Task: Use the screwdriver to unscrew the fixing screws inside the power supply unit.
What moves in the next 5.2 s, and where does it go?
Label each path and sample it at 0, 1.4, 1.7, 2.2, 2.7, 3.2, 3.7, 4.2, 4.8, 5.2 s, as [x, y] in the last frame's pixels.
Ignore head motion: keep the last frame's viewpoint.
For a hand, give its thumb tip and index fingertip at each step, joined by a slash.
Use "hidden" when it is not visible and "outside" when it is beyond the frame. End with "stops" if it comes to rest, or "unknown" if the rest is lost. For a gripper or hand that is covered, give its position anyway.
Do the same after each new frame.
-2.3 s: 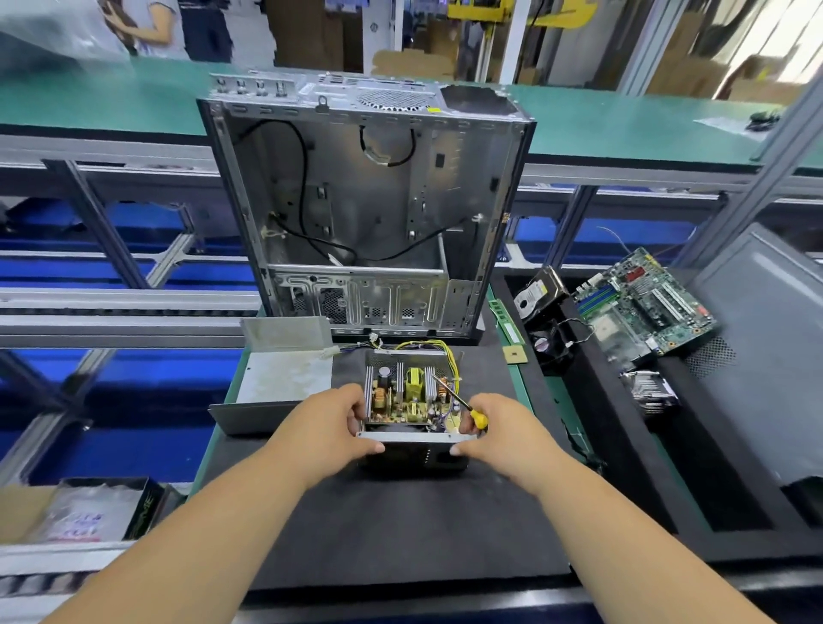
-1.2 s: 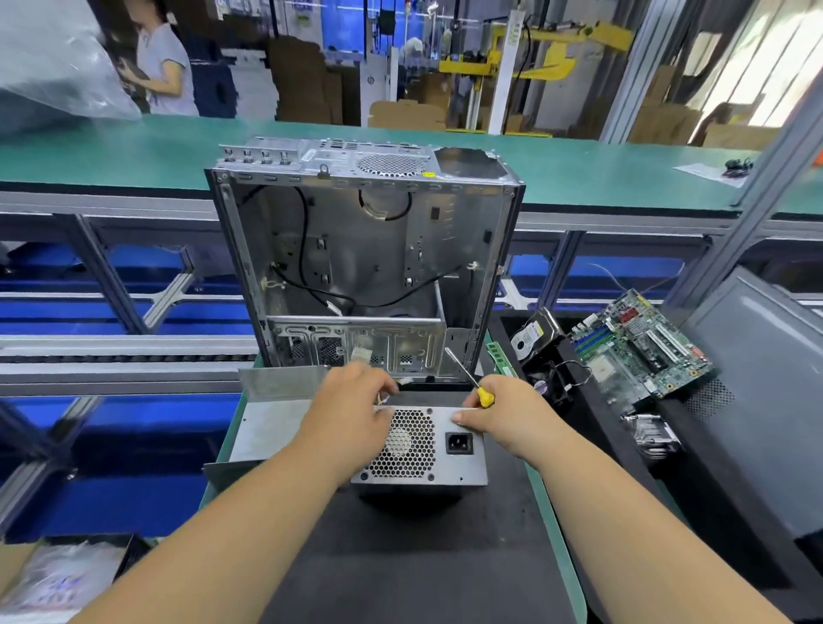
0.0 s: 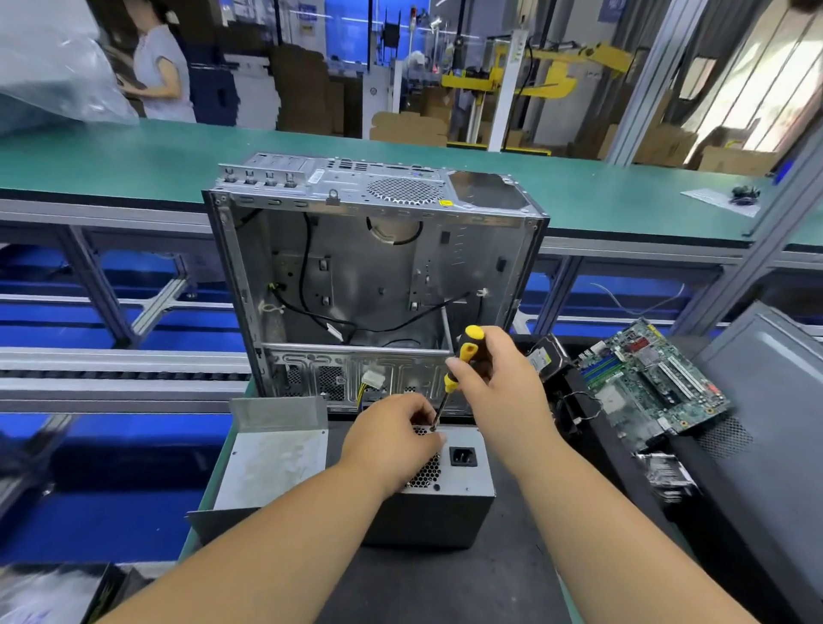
gray metal power supply unit: [431, 486] [432, 490] [435, 491] [436, 493] [435, 496] [436, 499] stops
yellow and black screwdriver: [457, 371] [448, 368] [438, 371] [445, 375] [444, 378] [452, 380] [449, 380] [451, 386] [454, 380] [446, 384]
right hand: [450, 357]/[459, 351] [457, 328]/[444, 336] [450, 326]/[437, 338] [454, 319]/[448, 344] [447, 321]/[442, 345] [471, 318]/[438, 350] [458, 321]/[450, 342] [459, 325]/[447, 346] [478, 320]/[440, 343] [456, 331]/[449, 345]

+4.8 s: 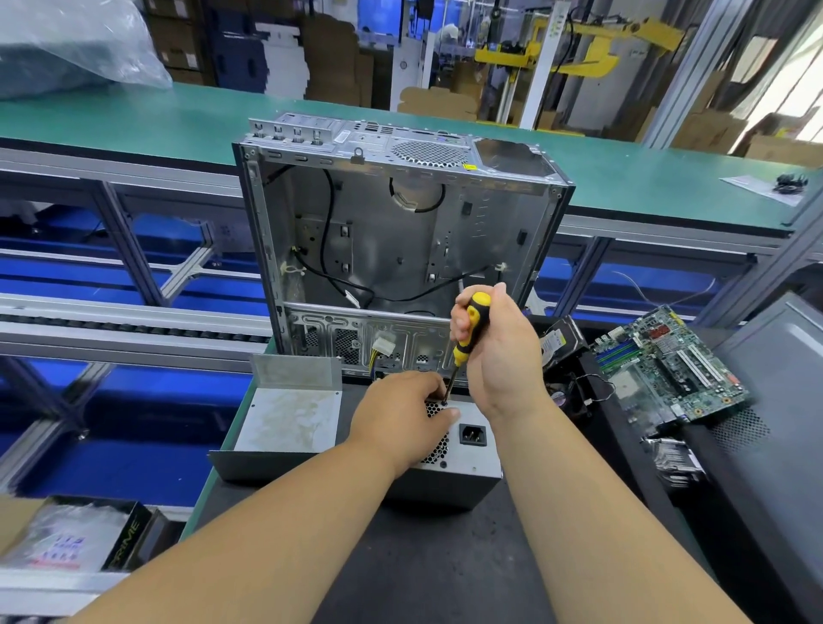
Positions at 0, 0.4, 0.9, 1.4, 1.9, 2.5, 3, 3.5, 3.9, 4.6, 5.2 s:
yellow and black screwdriver: [467, 341] [458, 344] [459, 349] [464, 343] [455, 339] [462, 336] [463, 337] [464, 342] [463, 333] [466, 331] [498, 324]
small black screw: [444, 404] [444, 403] [445, 404] [445, 403] [446, 401] [445, 400] [446, 401] [446, 400] [446, 398] [445, 393] [456, 380]
left hand: [457, 406]/[442, 401] [456, 405]/[440, 402] [456, 406]/[439, 403] [456, 404]/[442, 400] [456, 402]/[439, 401] [457, 400]/[442, 397] [456, 402]/[443, 394] [456, 401]/[442, 397] [449, 396]/[443, 392] stops
right hand: [494, 285]/[456, 304] [471, 292]/[464, 306] [473, 292]/[463, 307] [486, 285]/[447, 308] [470, 291]/[437, 303] [476, 288]/[446, 301] [480, 280]/[459, 302] [476, 281]/[465, 307] [484, 275]/[446, 297] [487, 274]/[450, 300] [515, 269]/[487, 282]

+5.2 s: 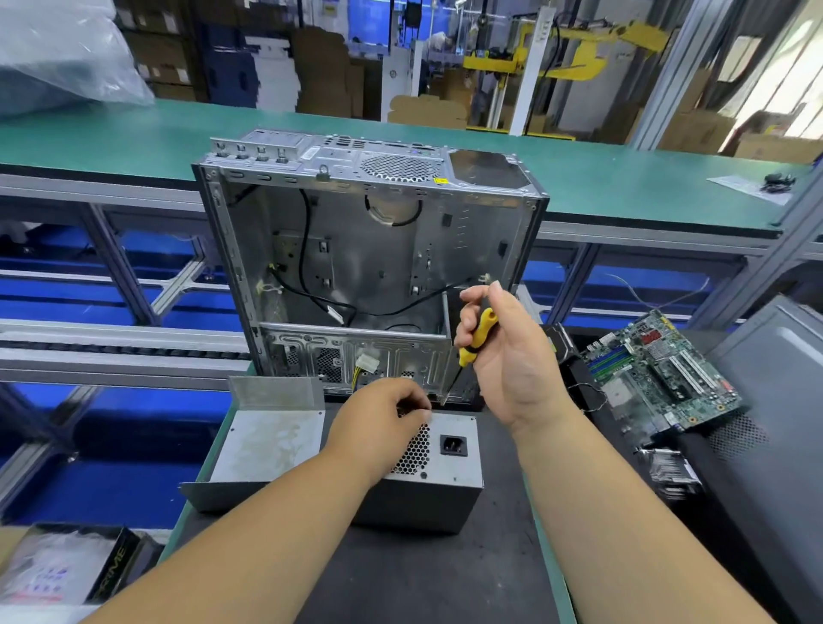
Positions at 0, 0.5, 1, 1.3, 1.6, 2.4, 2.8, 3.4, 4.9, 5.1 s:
yellow and black screwdriver: [473, 344] [511, 361] [519, 381] [521, 380] [497, 421] [499, 426] [532, 379] [451, 416] [443, 417] [439, 408]
small black screw: [440, 397] [450, 384] hidden hidden hidden [492, 467] [492, 467] hidden hidden hidden
left hand: [429, 412]/[431, 411] [462, 393]/[458, 386] [483, 410]/[491, 396] [489, 417]/[498, 396] [441, 408]/[454, 391] [402, 448]/[427, 442] [419, 486]/[432, 458] [432, 488]/[424, 469] stops
right hand: [488, 286]/[461, 300] [463, 367]/[476, 368] [479, 414]/[493, 397] [485, 408]/[497, 393] [486, 443]/[495, 432] [487, 433]/[491, 430] [520, 354]/[503, 350] [449, 372]/[425, 373] [458, 346]/[443, 378] [443, 348]/[435, 374]

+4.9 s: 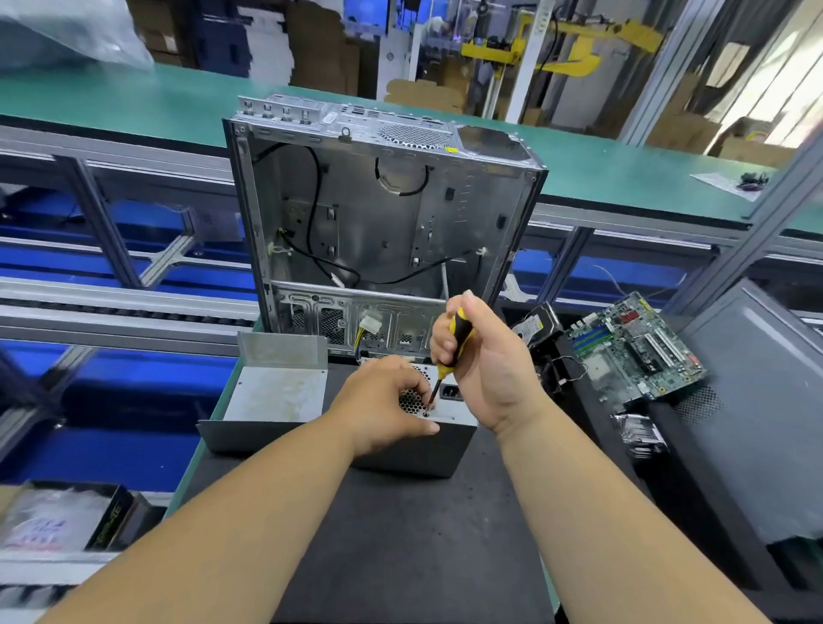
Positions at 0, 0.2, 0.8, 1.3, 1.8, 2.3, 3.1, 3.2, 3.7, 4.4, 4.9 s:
right hand: [464, 293]/[450, 321] [452, 294]/[443, 318] [442, 300]/[444, 320] [453, 286]/[425, 318] [446, 290]/[430, 310] [439, 292]/[439, 316] [445, 292]/[444, 315] [450, 293]/[442, 313] [471, 278]/[446, 309] [466, 279]/[415, 304] [457, 288]/[428, 311]

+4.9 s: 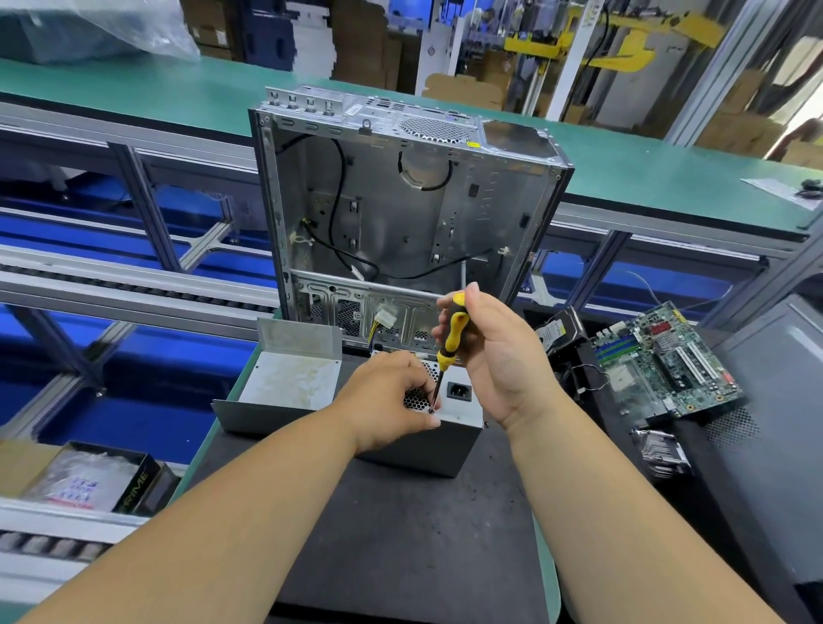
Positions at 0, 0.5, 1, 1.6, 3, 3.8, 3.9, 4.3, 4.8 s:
yellow and black screwdriver: [450, 342] [449, 343] [454, 343] [453, 342] [457, 346] [521, 342] [535, 345] [538, 361] [497, 409]
small black screw: [431, 410] [431, 412] [430, 412] [430, 410] [436, 409] [489, 353] [502, 352] [496, 392] [491, 423]
left hand: [440, 418]/[433, 405] [441, 423]/[434, 410] [439, 422]/[434, 412] [438, 420]/[435, 411] [437, 419]/[435, 409] [490, 356]/[491, 350] [500, 352]/[492, 344] [503, 357]/[502, 350] [467, 361]/[482, 353]
right hand: [467, 286]/[436, 307] [457, 286]/[452, 312] [481, 271]/[444, 313] [484, 282]/[434, 309] [486, 274]/[446, 325] [478, 361]/[484, 342] [490, 364]/[497, 347] [511, 375]/[519, 370] [494, 424]/[495, 415]

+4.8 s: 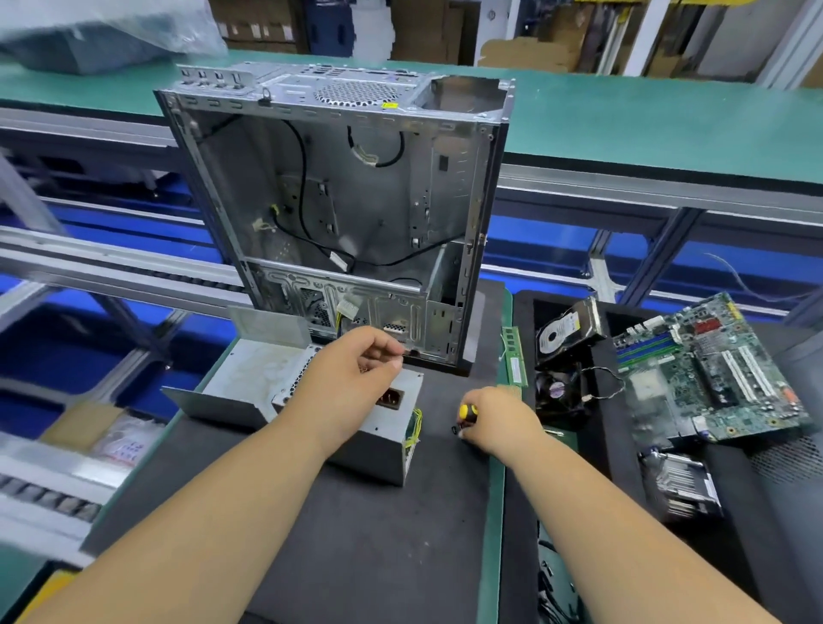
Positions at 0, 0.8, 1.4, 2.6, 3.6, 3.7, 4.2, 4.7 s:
yellow and black screwdriver: [467, 414] [466, 324] [310, 286] [284, 295] [300, 287] [303, 284] [306, 284] [315, 289]
left hand: [397, 362]/[407, 353] [363, 361]/[369, 353] [313, 359]/[304, 328] [329, 356]/[322, 345] [330, 357]/[326, 344] [329, 357]/[328, 348] [327, 354]/[322, 339] [326, 355]/[319, 347]
right hand: [460, 431]/[464, 421] [444, 333]/[441, 332] [298, 252]/[298, 261] [279, 263]/[278, 272] [295, 258]/[292, 268] [296, 257]/[296, 267] [301, 246]/[304, 260] [330, 244]/[318, 258]

